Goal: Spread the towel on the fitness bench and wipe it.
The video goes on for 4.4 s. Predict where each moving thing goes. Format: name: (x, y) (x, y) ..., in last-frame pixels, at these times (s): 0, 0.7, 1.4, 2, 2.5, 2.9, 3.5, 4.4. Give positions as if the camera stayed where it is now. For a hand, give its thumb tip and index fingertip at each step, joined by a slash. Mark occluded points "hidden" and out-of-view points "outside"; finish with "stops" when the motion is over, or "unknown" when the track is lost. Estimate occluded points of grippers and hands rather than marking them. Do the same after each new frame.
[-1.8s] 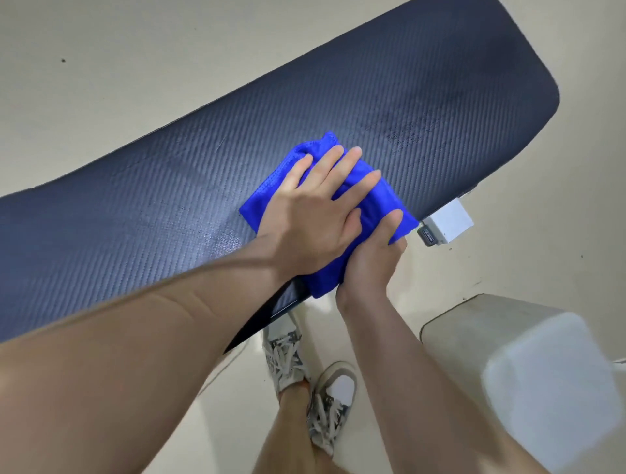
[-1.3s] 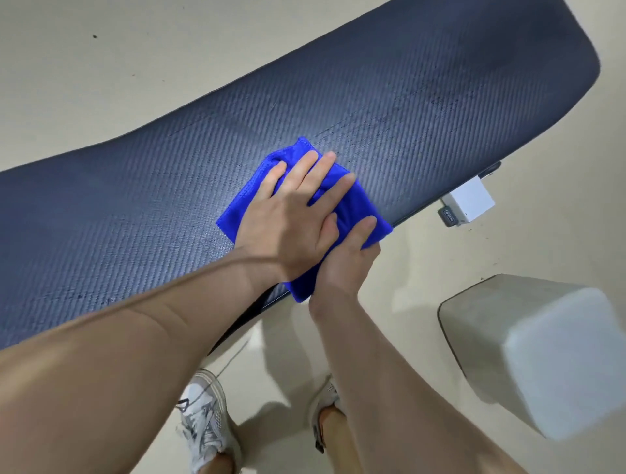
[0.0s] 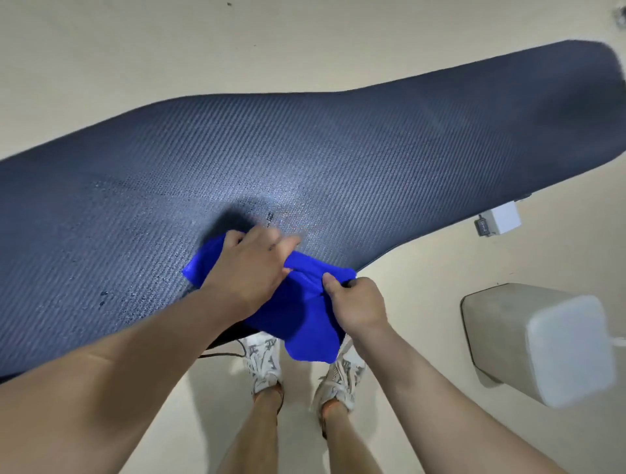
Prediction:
blue towel: (284, 291) (368, 18) (330, 203) (303, 205) (154, 253) (7, 285) outside outside
left hand: (289, 266)/(296, 239) (296, 30)/(292, 34) (313, 222)/(301, 237) (314, 232)/(309, 192) (171, 275)/(160, 229) (11, 317)/outside outside outside
right hand: (327, 270)/(337, 301) outside/(480, 13) (386, 197)/(402, 217) (306, 214)/(338, 161) (159, 260)/(179, 200) outside outside outside

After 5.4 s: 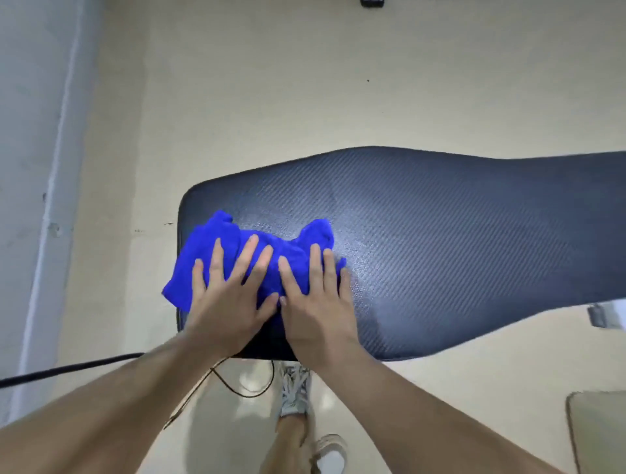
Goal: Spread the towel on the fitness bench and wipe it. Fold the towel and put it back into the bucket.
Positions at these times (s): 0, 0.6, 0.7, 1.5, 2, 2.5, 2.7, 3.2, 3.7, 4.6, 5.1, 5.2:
blue towel: (256, 266) (439, 287) (433, 287) (377, 251) (386, 251) (263, 240) (232, 248) (223, 343) (308, 321) (563, 313) outside outside
left hand: (276, 296)/(265, 257) (462, 326)/(481, 286) (456, 333)/(483, 299) (394, 274)/(420, 254) (374, 249)/(398, 234) (247, 224)/(278, 208) (208, 226)/(234, 204) (147, 266)/(156, 261) (280, 297)/(274, 308) (545, 286)/(562, 273) outside outside
right hand: (287, 299)/(292, 273) (460, 337)/(494, 322) (450, 346)/(483, 336) (410, 310)/(423, 320) (375, 273)/(404, 256) (232, 255)/(267, 230) (191, 263)/(222, 234) (178, 368)/(169, 357) (331, 316)/(327, 284) outside outside outside

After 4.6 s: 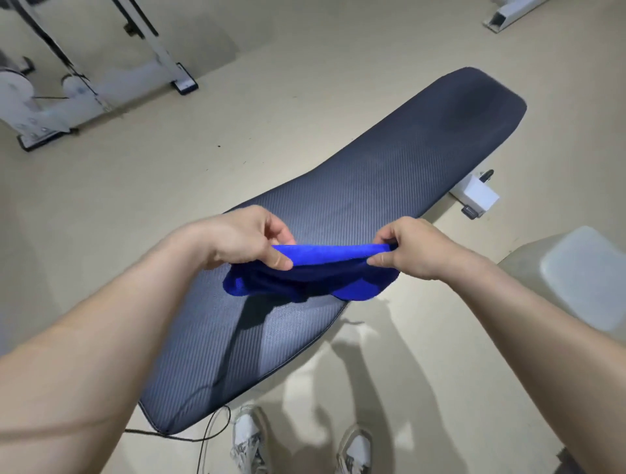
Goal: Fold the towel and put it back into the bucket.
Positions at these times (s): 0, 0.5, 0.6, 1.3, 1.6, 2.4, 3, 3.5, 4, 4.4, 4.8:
blue towel: (318, 271) (325, 139) (332, 120) (328, 255) (323, 248) (186, 319) (218, 361) (311, 304) (357, 249) (384, 202) (397, 182)
left hand: (290, 268)/(292, 259) (250, 112)/(250, 102) (263, 120)/(261, 109) (333, 219)/(340, 223) (321, 218)/(318, 198) (162, 311)/(152, 293) (203, 349)/(179, 333) (320, 284)/(300, 262) (385, 228)/(371, 205) (410, 180)/(401, 159) (421, 152)/(411, 133)
right hand: (367, 260)/(380, 261) (394, 109)/(394, 107) (401, 117)/(401, 113) (366, 212)/(371, 213) (329, 221)/(337, 197) (180, 326)/(165, 300) (224, 363)/(200, 341) (332, 301)/(314, 272) (392, 225)/(381, 208) (415, 176)/(414, 159) (426, 152)/(425, 135)

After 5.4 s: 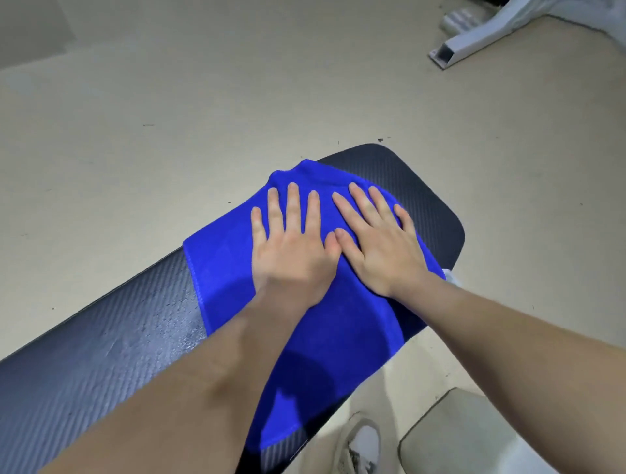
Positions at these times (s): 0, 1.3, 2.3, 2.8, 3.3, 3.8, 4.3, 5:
blue towel: (308, 283) (370, 219) (342, 320) (351, 303) (324, 271) (326, 267) (329, 284) (342, 286)
left hand: (331, 231)/(311, 187) (324, 316)/(329, 297) (261, 449)/(278, 473) (254, 417)/(253, 412) (223, 271)/(220, 270) (267, 334)/(243, 397) (224, 363)/(214, 378) (313, 331)/(320, 322)
right hand: (341, 229)/(338, 193) (403, 308)/(379, 277) (456, 378)/(433, 370) (468, 315)/(467, 315) (396, 199)/(388, 183) (419, 249)/(435, 258) (442, 287)/(452, 284) (397, 301)/(400, 277)

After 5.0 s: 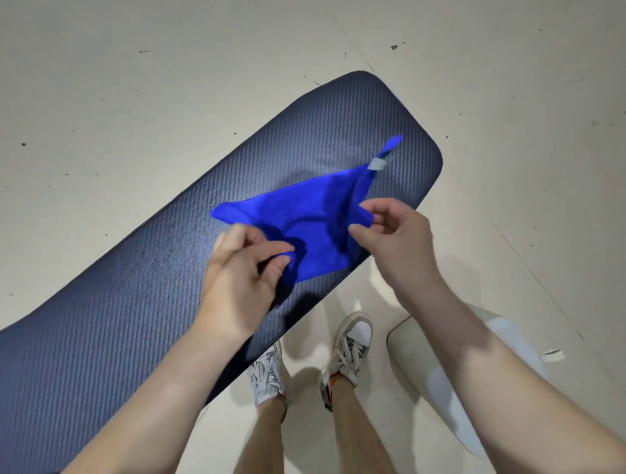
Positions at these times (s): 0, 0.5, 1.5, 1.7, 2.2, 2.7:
blue towel: (308, 220) (314, 219) (449, 264) (472, 289) (523, 375) (540, 365)
left hand: (285, 253)/(291, 247) (332, 227)/(339, 227) (423, 269)/(429, 246) (421, 278)/(427, 264) (493, 358)/(487, 359) (535, 390)/(535, 377)
right hand: (354, 230)/(356, 212) (347, 239)/(325, 221) (493, 263)/(476, 265) (530, 300)/(515, 292) (554, 385)/(538, 374) (575, 373)/(559, 356)

